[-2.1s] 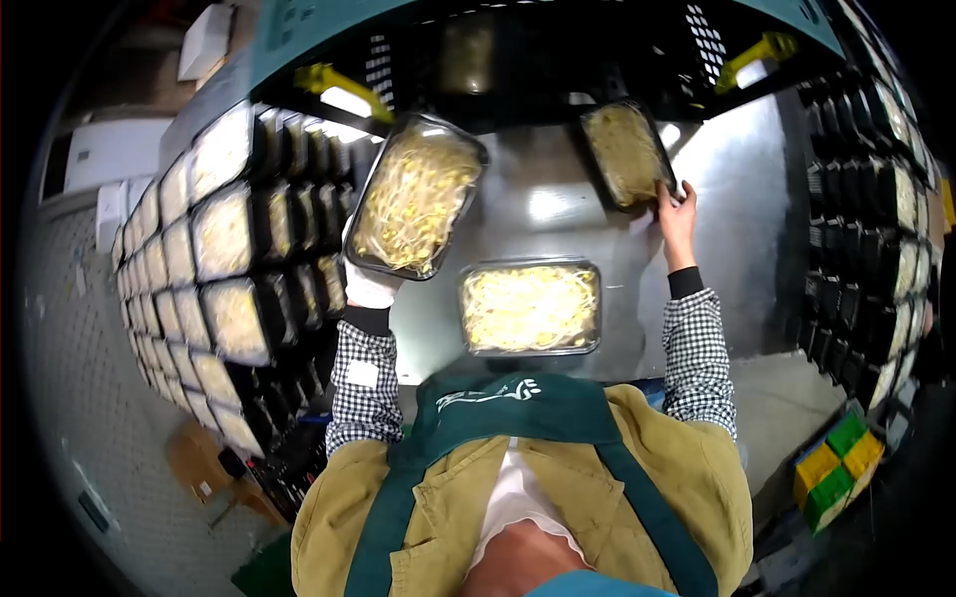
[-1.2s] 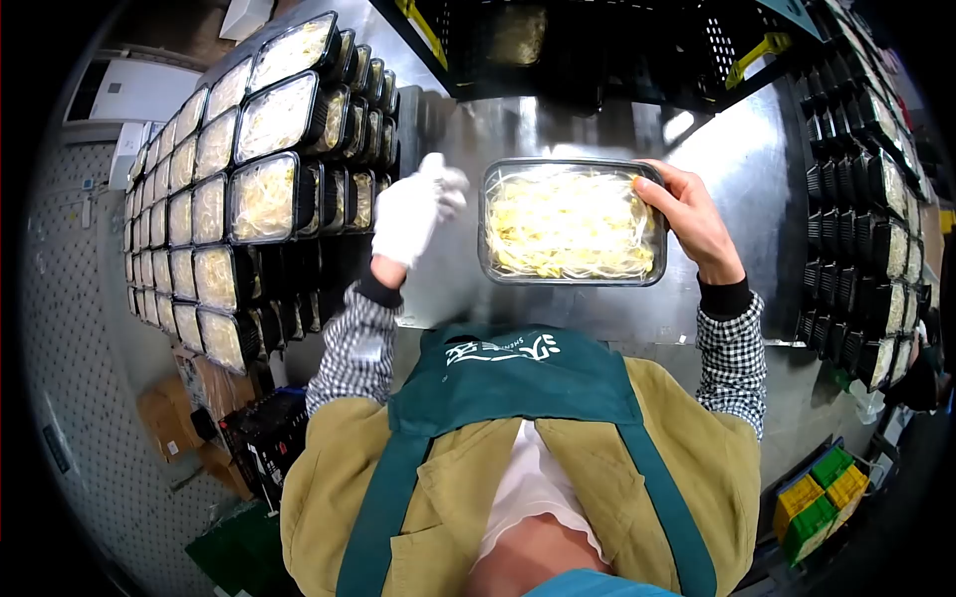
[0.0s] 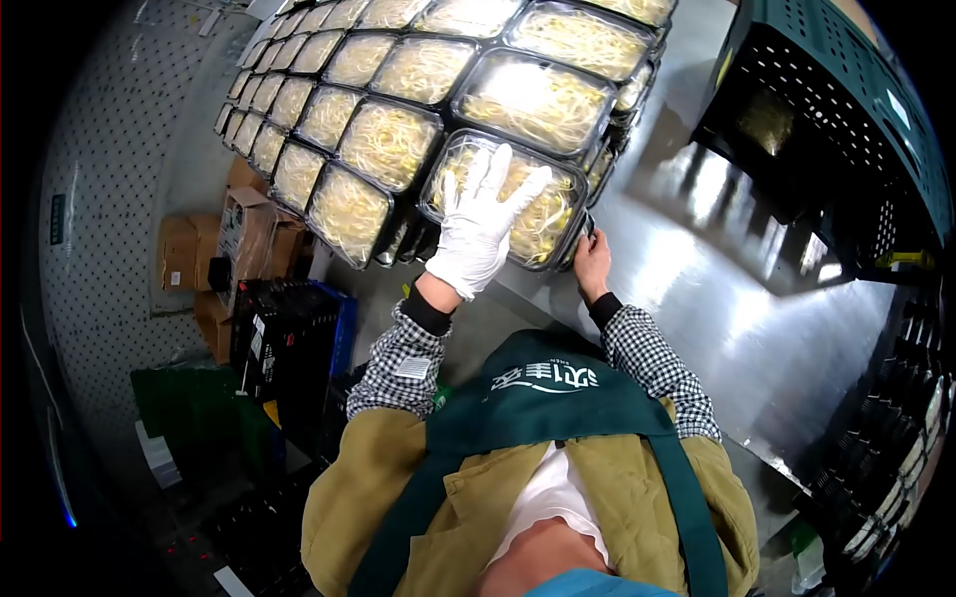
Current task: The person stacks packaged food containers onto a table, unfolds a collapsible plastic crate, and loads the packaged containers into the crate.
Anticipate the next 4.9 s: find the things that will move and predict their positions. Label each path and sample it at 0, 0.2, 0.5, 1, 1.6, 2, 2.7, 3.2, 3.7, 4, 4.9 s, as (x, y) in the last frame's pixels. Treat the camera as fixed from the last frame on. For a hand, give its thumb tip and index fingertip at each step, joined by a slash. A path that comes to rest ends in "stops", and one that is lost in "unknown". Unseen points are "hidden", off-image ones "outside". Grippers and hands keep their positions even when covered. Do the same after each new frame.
black tray of bean sprouts: (765, 122) (765, 122) (765, 122) (765, 122) (758, 137) (781, 305) hidden hidden hidden hidden hidden
black tray of bean sprouts: hidden hidden hidden hidden hidden hidden (801, 320) (774, 314) (654, 350) (496, 292) (474, 271)
left hand: (498, 217)/(546, 177) (485, 205)/(518, 167) (451, 207)/(453, 174) (745, 193)/(744, 169) (737, 131)/(735, 128) (751, 272)/(753, 263) (787, 335)/(802, 304) (773, 330)/(789, 305) (637, 394)/(656, 377) (507, 325)/(506, 319) (451, 264)/(481, 248)
right hand: (583, 236)/(592, 230) (569, 229)/(575, 223) (709, 225)/(720, 229) (797, 193)/(821, 189) (828, 269)/(836, 264) (849, 200)/(875, 198) (815, 302)/(798, 314) (777, 321)/(774, 308) (678, 346)/(675, 333) (562, 293)/(566, 285) (545, 271)/(552, 265)

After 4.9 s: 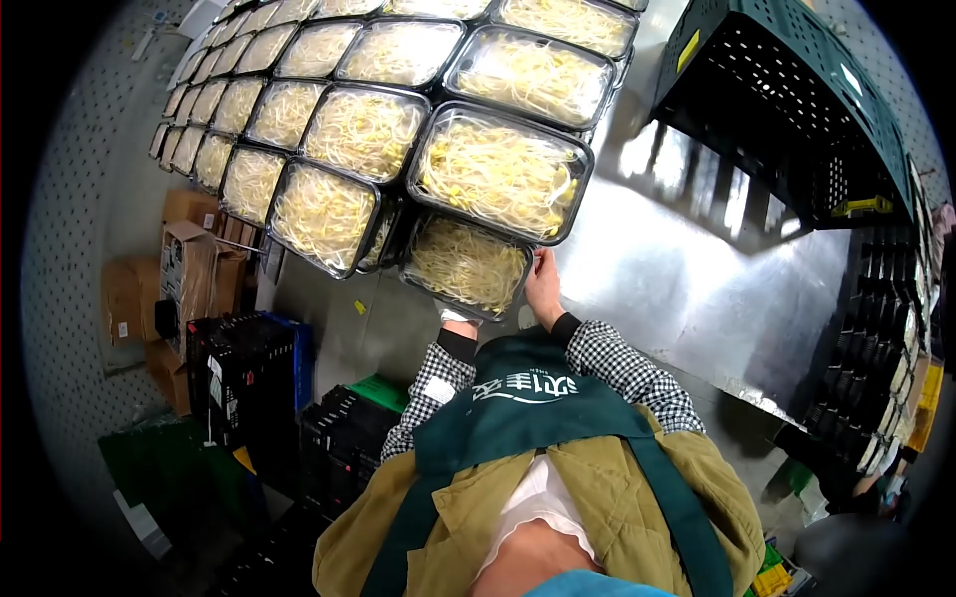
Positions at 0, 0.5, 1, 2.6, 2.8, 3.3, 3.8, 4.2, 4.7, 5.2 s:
dark green collapsible crate: (784, 119) (784, 119) (784, 119) (798, 277) (787, 276) (801, 286) (805, 298) (813, 304) (820, 319) (767, 299)
left hand: (432, 264)/(461, 244) (416, 268)/(445, 240) (549, 332)/(555, 325) (766, 190)/(758, 174) (750, 189)/(728, 188) (748, 389)/(772, 346) (749, 403)/(758, 373) (765, 415)/(773, 385) (785, 326)/(806, 313) (688, 202)/(660, 198)
right hand: (530, 259)/(536, 252) (597, 222)/(593, 223) (811, 194)/(821, 198) (877, 332)/(871, 348) (864, 321)/(853, 332) (853, 221)/(865, 203) (855, 203)/(858, 195) (852, 204)/(855, 195) (832, 289)/(830, 277) (801, 351)/(793, 357)

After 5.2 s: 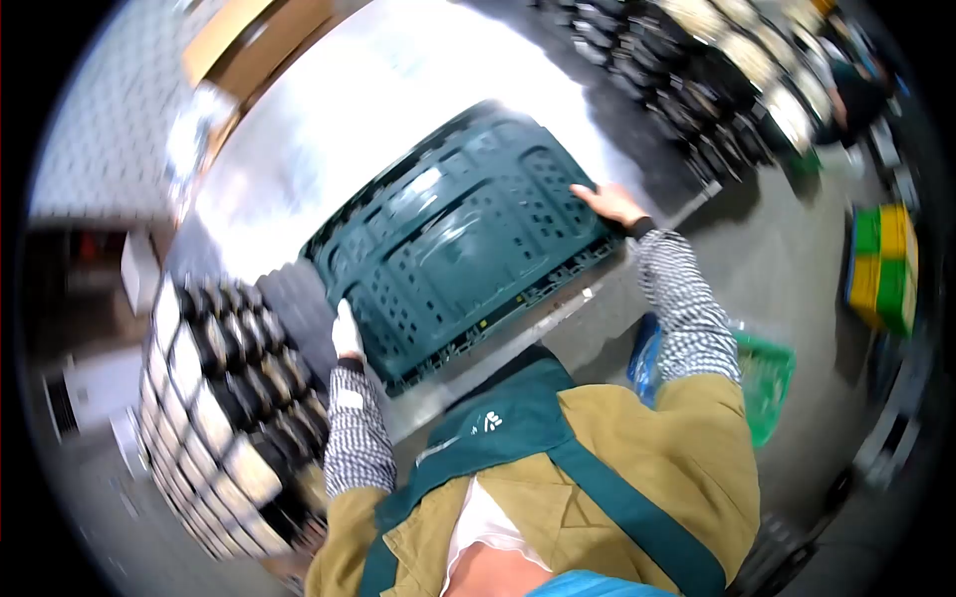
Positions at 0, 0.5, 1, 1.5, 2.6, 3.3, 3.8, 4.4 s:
dark green collapsible crate: (466, 243) (552, 350) (536, 467) (436, 467) (479, 453) (500, 509) (529, 492) (529, 492)
left hand: (345, 302)/(347, 312) (328, 282)/(348, 264) (441, 226)/(481, 229) (579, 273)/(573, 277) (591, 308)/(601, 303) (311, 220)/(322, 239) outside outside
right hand: (574, 191)/(591, 193) (637, 363)/(629, 369) (521, 555)/(510, 536) (344, 573)/(338, 548) (332, 559)/(334, 560) (429, 437)/(442, 459) (426, 212)/(439, 234) (577, 11)/(591, 14)

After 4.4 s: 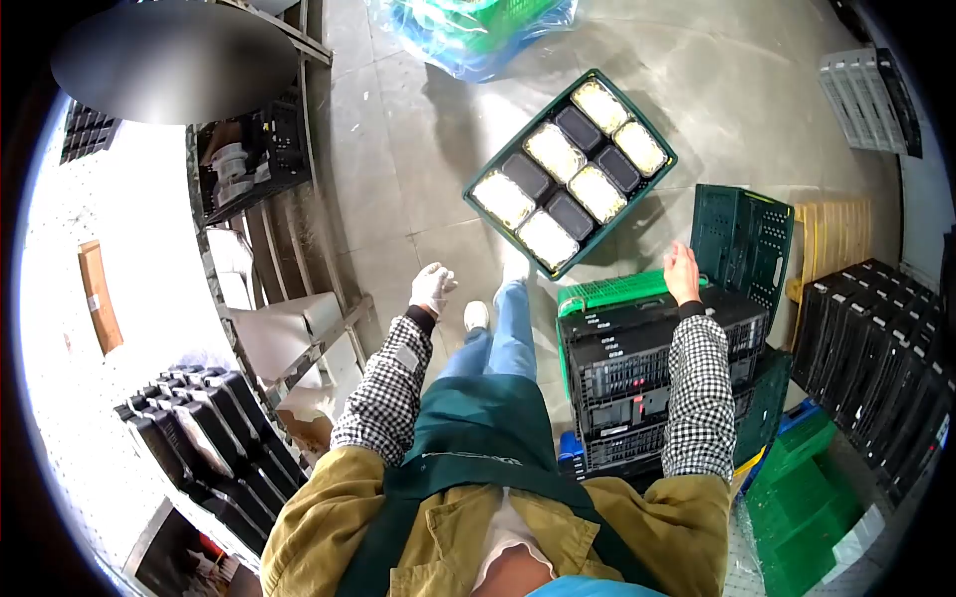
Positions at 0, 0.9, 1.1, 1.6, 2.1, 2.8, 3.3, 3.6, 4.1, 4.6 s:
dark green crate of sprout trays: (569, 173) (558, 179) (554, 176) (545, 165) (492, 157) (241, 6) (240, 17) (413, 8) (348, 41) (346, 108)
blue plastic crate: (463, 52) (463, 52) (463, 52) (463, 52) (463, 52) hidden hidden hidden (439, 121) (431, 146)
green basket of loose sprouts with plastic liner: (478, 15) (478, 15) (478, 15) (478, 15) (478, 15) (478, 15) (478, 15) (478, 15) (502, 116) (478, 144)
left hand: (445, 270)/(441, 263) (508, 237)/(509, 246) (507, 238)/(511, 246) (497, 254)/(498, 254) (377, 216)/(383, 223) (168, 9)/(172, 24) unknown
right hand: (668, 256)/(676, 244) (637, 112)/(652, 117) (634, 108)/(648, 113) (610, 97)/(625, 103) (656, 108)/(666, 124) (751, 78)/(741, 114) (708, 147)/(676, 178) (706, 158)/(715, 177) (380, 197)/(404, 184) (384, 257)/(401, 247)

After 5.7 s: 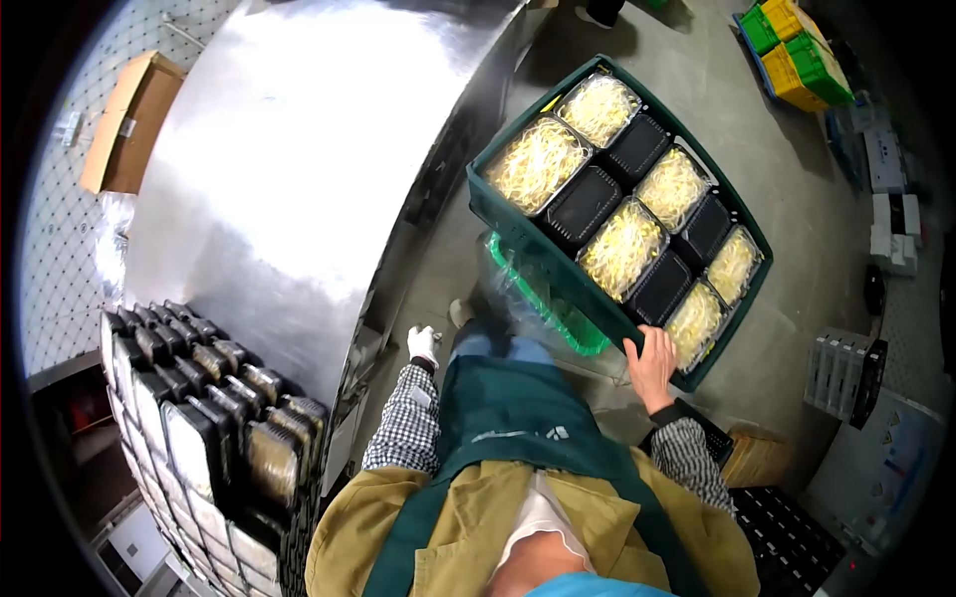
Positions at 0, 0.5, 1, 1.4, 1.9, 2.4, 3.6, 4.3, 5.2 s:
dark green crate of sprout trays: (623, 221) (530, 218) stops
black tray of bean sprouts: (599, 109) (599, 109) (590, 91) (489, 28) (220, 458) (252, 554) hidden hidden hidden
black tray of bean sprouts: (536, 164) (536, 164) (544, 146) (510, 151) (366, 535) (332, 586) (238, 564) stops
left hand: (430, 328)/(422, 321) (390, 327)/(391, 318) (463, 249)/(465, 235) (399, 309)/(380, 282) (363, 587)/(339, 554) outside outside outside outside
right hand: (628, 341)/(643, 329) (613, 161)/(617, 166) (598, 115)/(595, 124) (542, 52)/(552, 54) (233, 345)/(237, 346) (225, 438)/(226, 428) (198, 483)/(187, 452) (191, 470)/(182, 438) (207, 407)/(211, 383)

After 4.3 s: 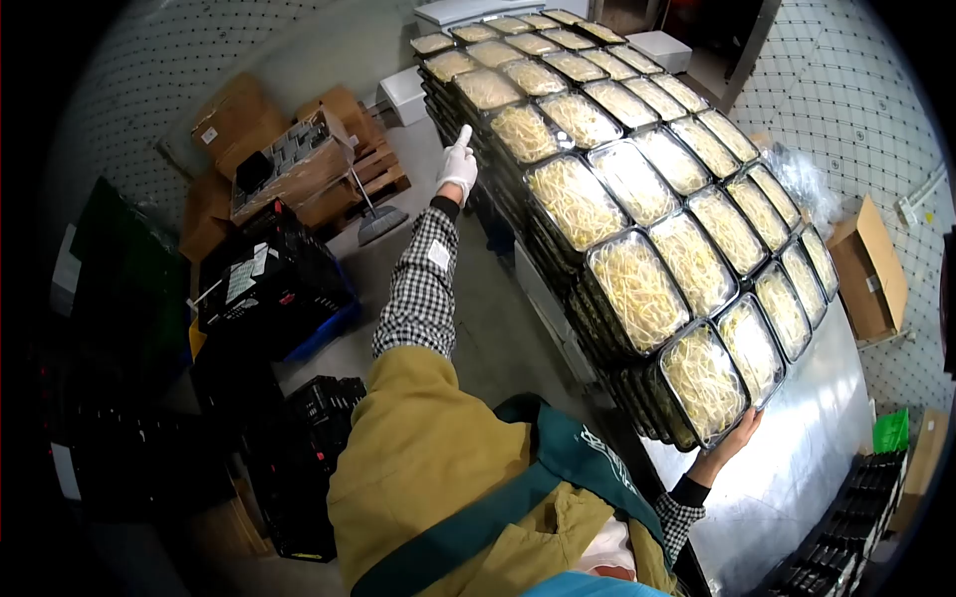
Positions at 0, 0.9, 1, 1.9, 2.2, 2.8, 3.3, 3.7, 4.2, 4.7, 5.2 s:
black tray of bean sprouts: outside outside outside outside outside outside outside (632, 592) outside (639, 570) hidden
left hand: (467, 154)/(467, 129) (702, 359)/(719, 323) (731, 377)/(748, 335) (654, 564)/(679, 573) (653, 568)/(681, 572) (677, 569)/(696, 568) (654, 580)/(658, 584) (664, 573)/(660, 573) (662, 586)/(666, 589) (656, 562)/(684, 561) (689, 578)/(700, 580)
right hand: (754, 410)/(759, 400) (748, 435)/(745, 429) (738, 448)/(739, 447) outside outside outside outside outside outside outside outside

